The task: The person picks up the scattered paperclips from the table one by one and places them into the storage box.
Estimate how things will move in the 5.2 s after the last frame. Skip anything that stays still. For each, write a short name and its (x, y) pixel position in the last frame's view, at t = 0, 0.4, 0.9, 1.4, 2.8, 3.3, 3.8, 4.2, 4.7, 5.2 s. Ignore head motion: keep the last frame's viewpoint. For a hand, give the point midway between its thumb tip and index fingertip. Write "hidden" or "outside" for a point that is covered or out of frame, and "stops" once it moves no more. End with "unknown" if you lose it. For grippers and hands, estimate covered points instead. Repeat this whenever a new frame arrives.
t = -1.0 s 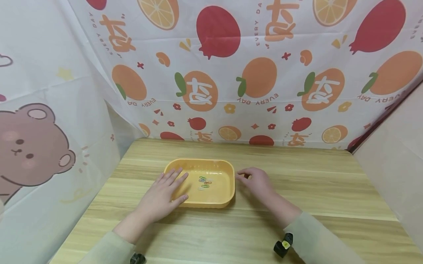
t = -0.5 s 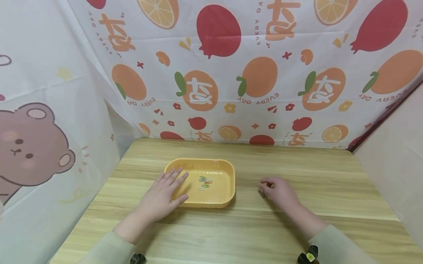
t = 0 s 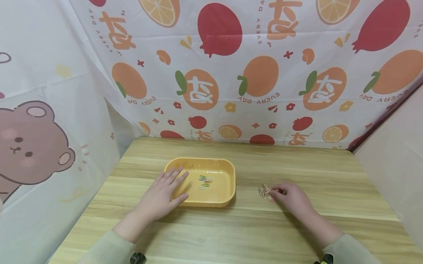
red paperclip: (267, 193) (267, 193) (267, 193) (267, 192) (268, 188) (267, 188) (265, 184) (255, 178) (231, 173) (215, 174)
right hand: (260, 191) (258, 194) (258, 194) (259, 194) (260, 190) (259, 189) (255, 186) (243, 180) (222, 175) (205, 175)

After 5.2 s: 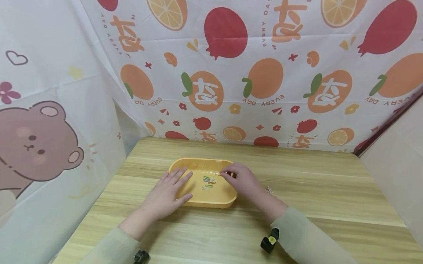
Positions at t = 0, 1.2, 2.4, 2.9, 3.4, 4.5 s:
red paperclip: (219, 175) (203, 180) (204, 183) stops
right hand: (209, 175) (194, 182) (194, 183) (196, 179) (198, 175) (233, 174)

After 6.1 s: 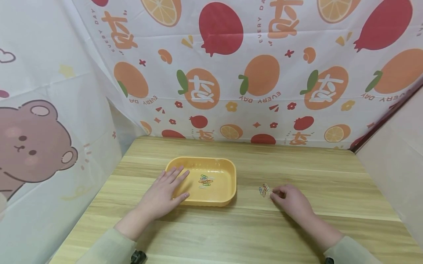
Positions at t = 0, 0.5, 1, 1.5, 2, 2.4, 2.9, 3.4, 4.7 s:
white paperclip: hidden hidden hidden (269, 192) (270, 191) (270, 189) (269, 188) (266, 186) (242, 172)
right hand: (261, 196) (260, 196) (260, 197) (260, 197) (260, 195) (261, 193) (260, 191) (257, 188) (231, 172)

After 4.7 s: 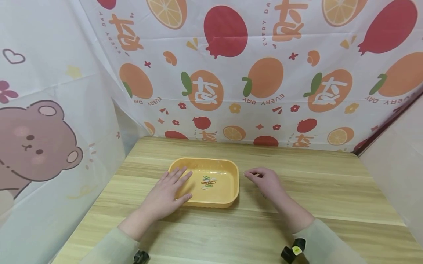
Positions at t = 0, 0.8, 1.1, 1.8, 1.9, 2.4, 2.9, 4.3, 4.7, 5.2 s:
white paperclip: (245, 173) (216, 169) (210, 170) (203, 180) (203, 184) (203, 190) (204, 190) stops
right hand: (234, 174) (207, 170) (200, 171) (192, 185) (191, 188) (194, 194) (195, 192) (196, 180) (205, 176) (225, 173)

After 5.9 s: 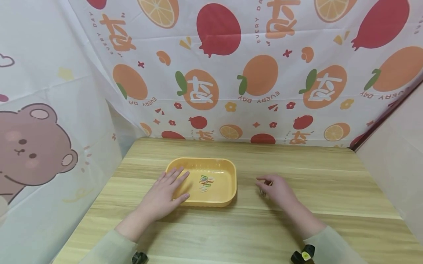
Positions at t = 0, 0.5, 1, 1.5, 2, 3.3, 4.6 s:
pink paperclip: (276, 196) (276, 196) (276, 196) (276, 196) (276, 194) (276, 189) (254, 177)
right hand: (246, 182) (262, 189) (265, 194) (265, 195) (266, 195) (265, 191) (243, 177)

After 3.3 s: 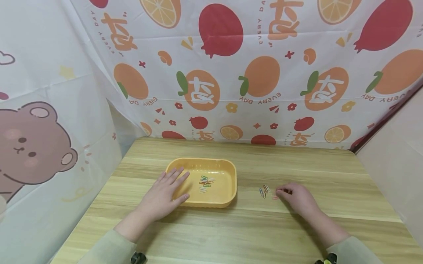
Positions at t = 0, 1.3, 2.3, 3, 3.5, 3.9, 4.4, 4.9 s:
pink paperclip: (276, 191) (254, 178) (213, 172) (200, 179) (200, 183) (207, 187) stops
right hand: (266, 192) (243, 178) (204, 173) (190, 180) (190, 185) (198, 191) stops

